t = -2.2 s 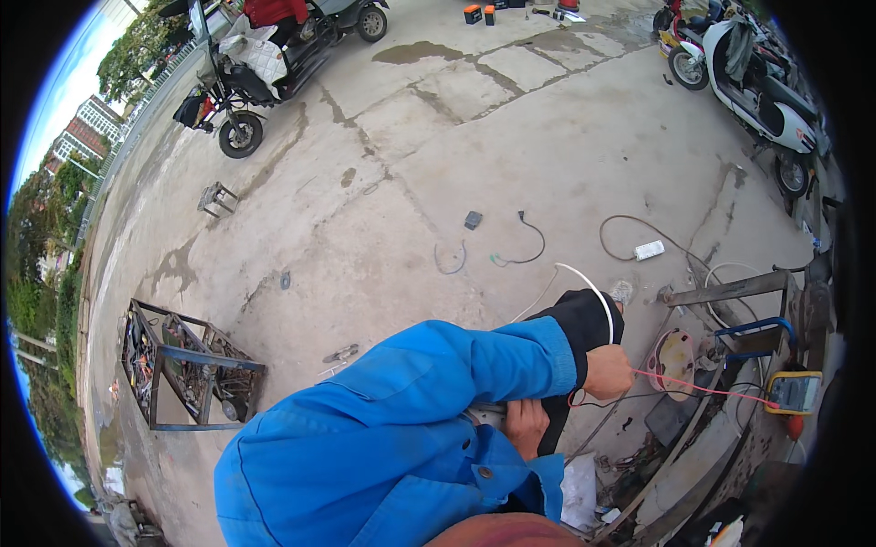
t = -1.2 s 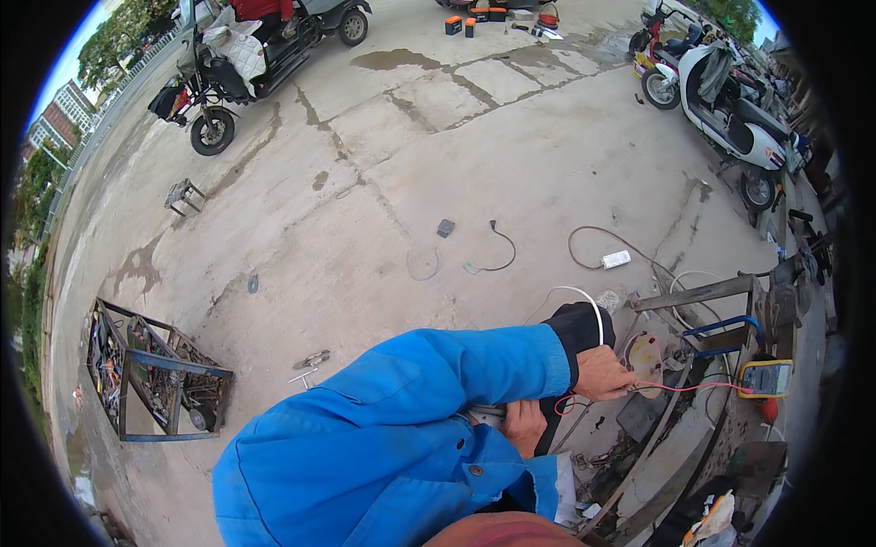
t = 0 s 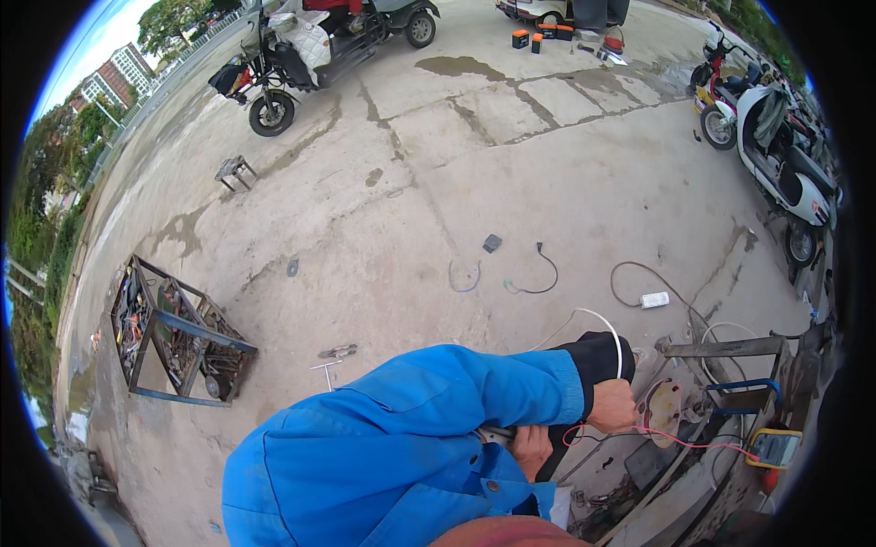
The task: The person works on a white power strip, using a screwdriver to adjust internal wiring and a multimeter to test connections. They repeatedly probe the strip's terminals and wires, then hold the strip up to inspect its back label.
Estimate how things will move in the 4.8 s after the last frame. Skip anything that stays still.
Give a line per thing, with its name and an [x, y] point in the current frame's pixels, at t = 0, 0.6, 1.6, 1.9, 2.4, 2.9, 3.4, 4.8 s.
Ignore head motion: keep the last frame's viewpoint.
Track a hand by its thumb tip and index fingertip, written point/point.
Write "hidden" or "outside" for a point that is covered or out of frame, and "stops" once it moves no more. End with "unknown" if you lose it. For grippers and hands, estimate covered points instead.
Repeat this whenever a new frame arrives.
right hand: [494, 423]/[520, 413] [516, 432]/[525, 421] [517, 431]/[525, 422] [519, 430]/[526, 419] [515, 431]/[524, 420] [514, 431]/[524, 420] [490, 429]/[521, 420] [473, 436]/[515, 420]

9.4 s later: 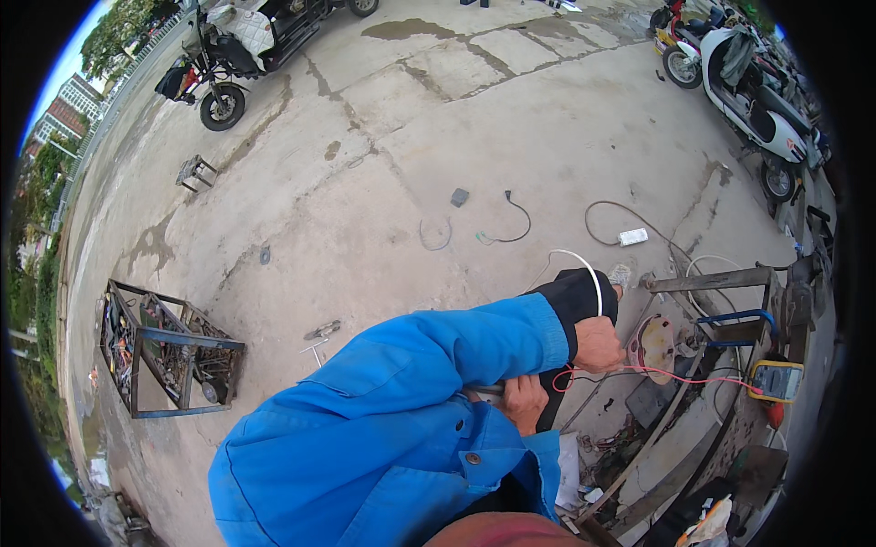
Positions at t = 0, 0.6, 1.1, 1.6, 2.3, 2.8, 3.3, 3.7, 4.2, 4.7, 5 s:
left hand: [614, 369]/[604, 355] [615, 369]/[607, 356] [615, 368]/[607, 357] [616, 368]/[607, 357] [616, 367]/[606, 356] [615, 370]/[607, 357] [616, 370]/[606, 356] [613, 368]/[610, 354] [618, 365]/[617, 350] [620, 357]/[617, 345] [617, 356]/[626, 344]

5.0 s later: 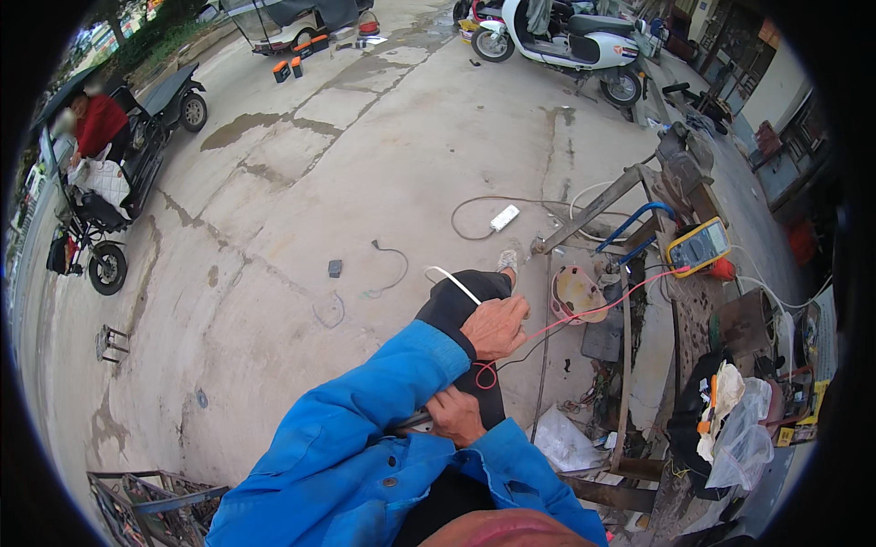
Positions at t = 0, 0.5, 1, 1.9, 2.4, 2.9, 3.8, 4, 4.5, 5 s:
white power strip: [416, 417] [435, 417] [430, 407] [432, 404] [442, 408] [424, 414] [417, 412] [418, 405] [417, 406] [411, 412]
white power cord with plug: [458, 283] [453, 274] [445, 282] [428, 285] [431, 290] [413, 295] [409, 289] [417, 284] [414, 291] [410, 296]
left hand: [523, 329]/[524, 315] [526, 324]/[532, 308] [527, 319]/[528, 293] [512, 320]/[508, 300] [518, 323]/[513, 301] [500, 331]/[490, 311] [495, 324]/[482, 309] [488, 326]/[486, 306] [495, 315]/[489, 296] [487, 319]/[480, 303]
right hand: [411, 420]/[425, 394] [433, 404]/[435, 390] [417, 416]/[444, 399] [425, 398]/[443, 390] [435, 411]/[448, 387] [415, 419]/[428, 393] [401, 422]/[430, 399] [405, 415]/[433, 394] [406, 414]/[431, 395] [399, 426]/[425, 401]

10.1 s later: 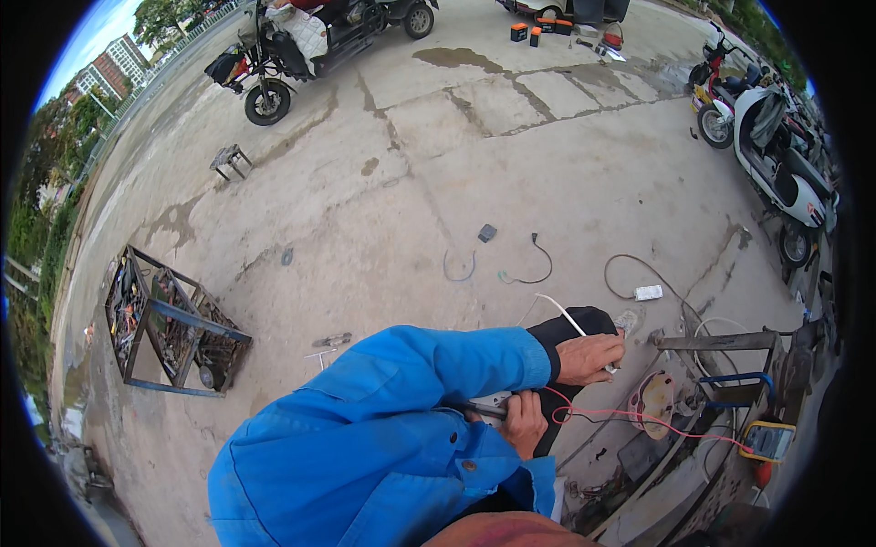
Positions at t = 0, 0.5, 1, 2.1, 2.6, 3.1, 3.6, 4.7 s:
white power cord with plug: [567, 315] [566, 316] [567, 315] [568, 313] [568, 313] [572, 312] [574, 344] [574, 344]
left hand: [608, 380]/[614, 365] [612, 379]/[619, 359] [610, 381]/[617, 361] [610, 381]/[618, 359] [612, 378]/[621, 359] [610, 381]/[619, 366] [592, 441]/[602, 421] [171, 512]/[111, 401]

